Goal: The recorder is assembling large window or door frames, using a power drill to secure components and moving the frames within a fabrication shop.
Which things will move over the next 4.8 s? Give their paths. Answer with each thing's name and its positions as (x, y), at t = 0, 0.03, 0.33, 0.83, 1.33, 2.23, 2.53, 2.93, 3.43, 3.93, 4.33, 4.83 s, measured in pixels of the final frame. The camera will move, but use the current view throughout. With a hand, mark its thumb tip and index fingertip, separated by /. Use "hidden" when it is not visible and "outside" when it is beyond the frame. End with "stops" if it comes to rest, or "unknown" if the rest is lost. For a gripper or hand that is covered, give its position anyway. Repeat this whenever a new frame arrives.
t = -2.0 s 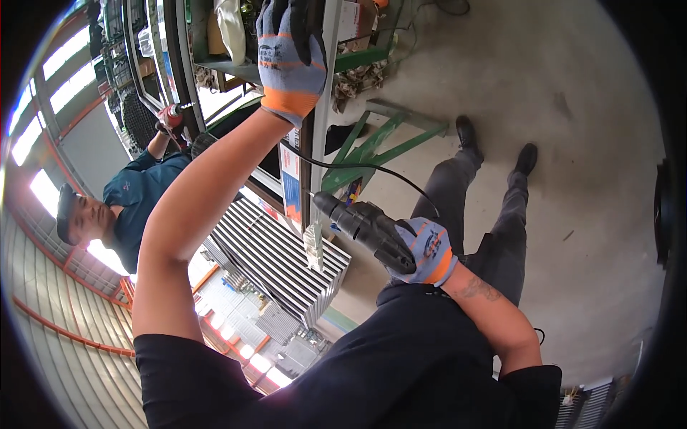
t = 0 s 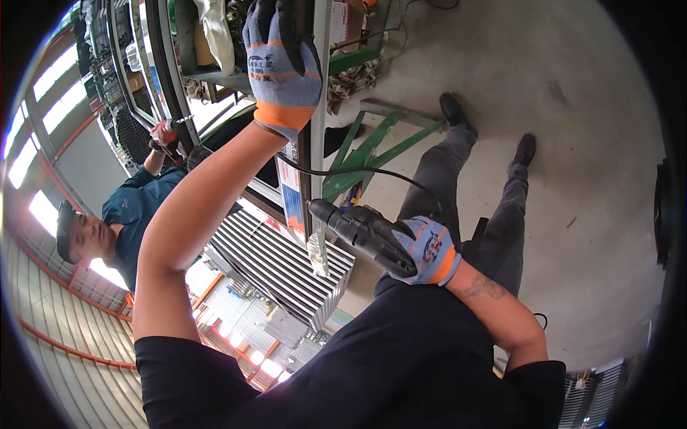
black corded power drill: (367, 234) (367, 234) (367, 233) (364, 232) (361, 226) (647, 265) hidden hidden hidden outside outside outside
large taped aluminium window frame: (231, 86) (231, 86) (230, 85) (229, 83) (220, 80) outside stops
right hand: (397, 277)/(386, 229) (397, 277)/(386, 229) (397, 279)/(386, 229) (396, 277)/(382, 229) (397, 265)/(379, 225) (635, 300)/(641, 271) unknown

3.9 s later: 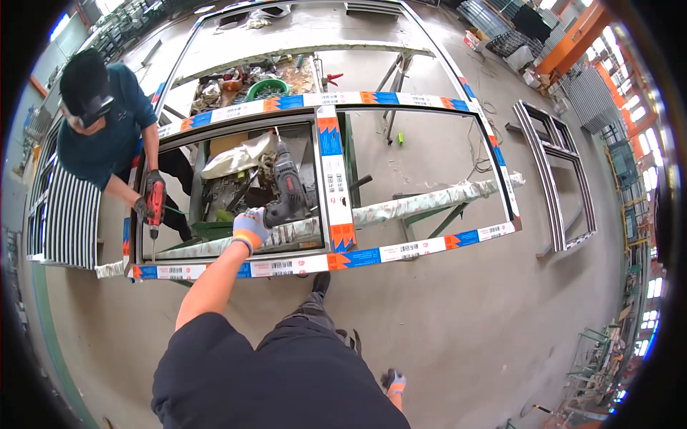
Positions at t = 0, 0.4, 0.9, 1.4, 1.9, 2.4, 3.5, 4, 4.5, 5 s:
black corded power drill: (288, 188) (303, 182) (292, 189) hidden hidden hidden hidden hidden hidden hidden
left hand: (274, 225)/(266, 215) (288, 204)/(282, 200) (283, 202)/(275, 192) (371, 223)/(369, 210) (407, 245)/(406, 235) (393, 267)/(385, 260) (417, 378)/(420, 376) (439, 373)/(441, 371) (426, 375)/(426, 374) (435, 372)/(436, 372)
right hand: (391, 370)/(388, 373) (381, 389)/(378, 390) (384, 388)/(381, 389) (430, 364)/(428, 366) (468, 293)/(468, 291) (454, 244)/(454, 227) (453, 238)/(454, 224) stops

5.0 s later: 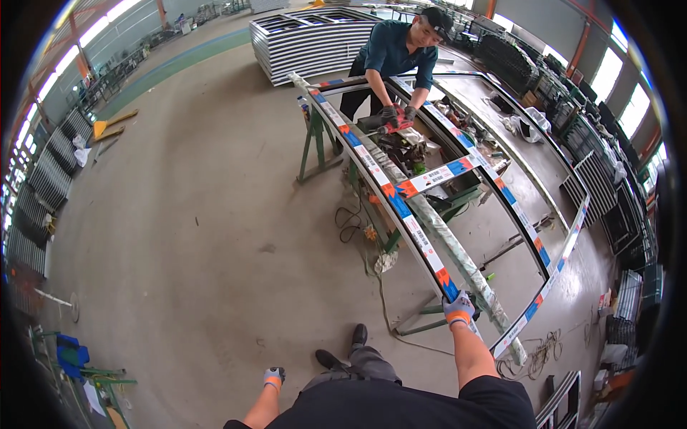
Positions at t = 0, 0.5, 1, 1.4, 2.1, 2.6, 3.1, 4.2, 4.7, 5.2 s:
large taped aluminium window frame: (481, 161) (481, 161) (481, 161) (481, 161) (481, 161) (481, 161) (481, 161) (480, 158) (468, 152) (452, 128)
left hand: (283, 368)/(284, 369) (285, 358)/(286, 359) (285, 359)/(287, 361) (287, 360)/(289, 361) (287, 358)/(288, 359) (280, 356)/(282, 357) (274, 349)/(276, 350) (275, 246)/(275, 251) (289, 207)/(286, 214) (307, 191)/(303, 198)
right hand: (446, 297)/(459, 296) (446, 298)/(460, 295) (446, 297)/(459, 294) (445, 297)/(459, 295) (446, 297)/(460, 294) (444, 299)/(456, 298) (440, 304)/(458, 297) (411, 249)/(416, 246) (404, 259)/(414, 254) (397, 220)/(407, 223)

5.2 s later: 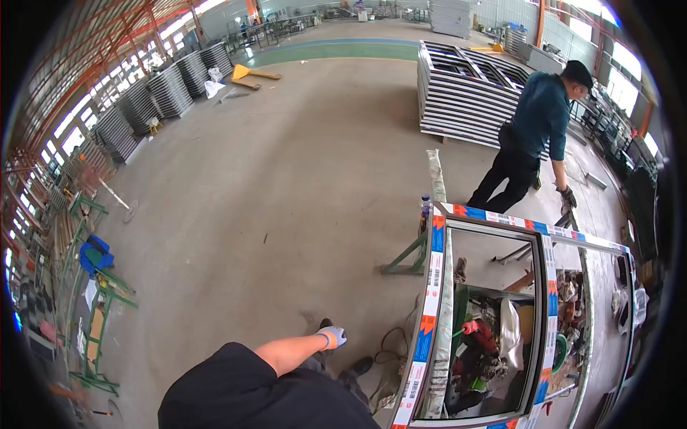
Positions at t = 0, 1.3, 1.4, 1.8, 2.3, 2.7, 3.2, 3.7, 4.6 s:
large taped aluminium window frame: (552, 343) (546, 374) (543, 378) (542, 376) (548, 376) (549, 371) (548, 373) (569, 263) (511, 127)
left hand: (346, 338)/(340, 338) (327, 297)/(323, 298) (344, 300)/(340, 300) (419, 300)/(416, 306) (421, 302)/(421, 301) (421, 302)/(422, 301) (432, 308)/(430, 310) (433, 237)/(429, 244) (424, 113)/(422, 121)
right hand: (403, 420)/(412, 422) outside outside outside outside outside outside (423, 425)/(438, 422) (437, 184)/(447, 191)

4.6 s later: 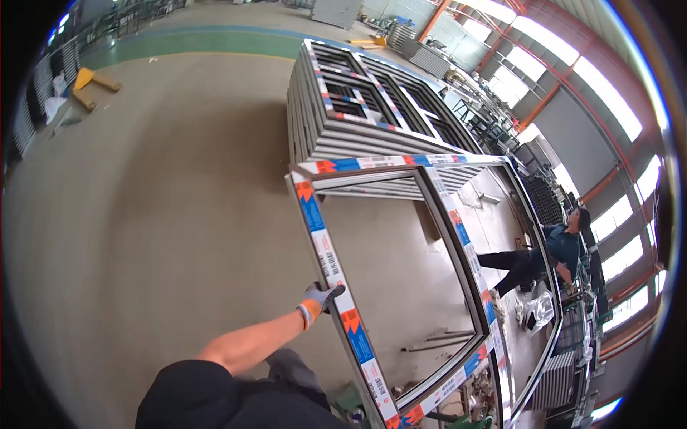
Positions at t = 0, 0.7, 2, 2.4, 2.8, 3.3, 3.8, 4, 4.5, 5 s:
large taped aluminium window frame: (485, 295) (433, 139) (369, 56) (363, 51) (372, 64) (414, 142) (414, 142) (414, 142) (414, 142) hidden
left hand: (341, 281)/(333, 282) (337, 123)/(336, 132) (322, 60)/(320, 69) (317, 53)/(311, 60) (274, 79)/(272, 82) (297, 87)/(297, 89) (286, 110)/(287, 111) (283, 121)/(284, 123) (282, 195)/(281, 193) (274, 277)/(271, 272)
right hand: outside/(400, 427) (383, 274)/(393, 268) (330, 94)/(340, 96) (320, 77)/(328, 79) (314, 76)/(322, 77) (222, 102)/(215, 107) (206, 111)/(200, 117) (219, 131)/(216, 136) (195, 141)/(196, 140) (173, 221)/(174, 221)

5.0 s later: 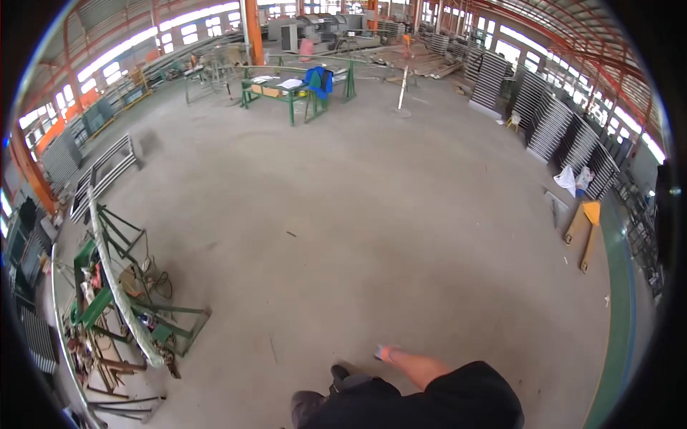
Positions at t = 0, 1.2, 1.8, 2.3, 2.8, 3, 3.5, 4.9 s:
left hand: (261, 406)/(266, 408) (177, 290)/(178, 291) (140, 198)/(142, 203) (148, 199)/(149, 201) (138, 169)/(138, 172) (134, 134)/(135, 136) (141, 164)/(142, 165) (142, 129)/(144, 129)
right hand: (378, 355)/(382, 355) (245, 209)/(246, 211) (201, 193)/(202, 195) (191, 154)/(191, 155) (176, 143)/(176, 144) (183, 146)/(183, 147) (166, 122)/(165, 123) (139, 147)/(139, 149)

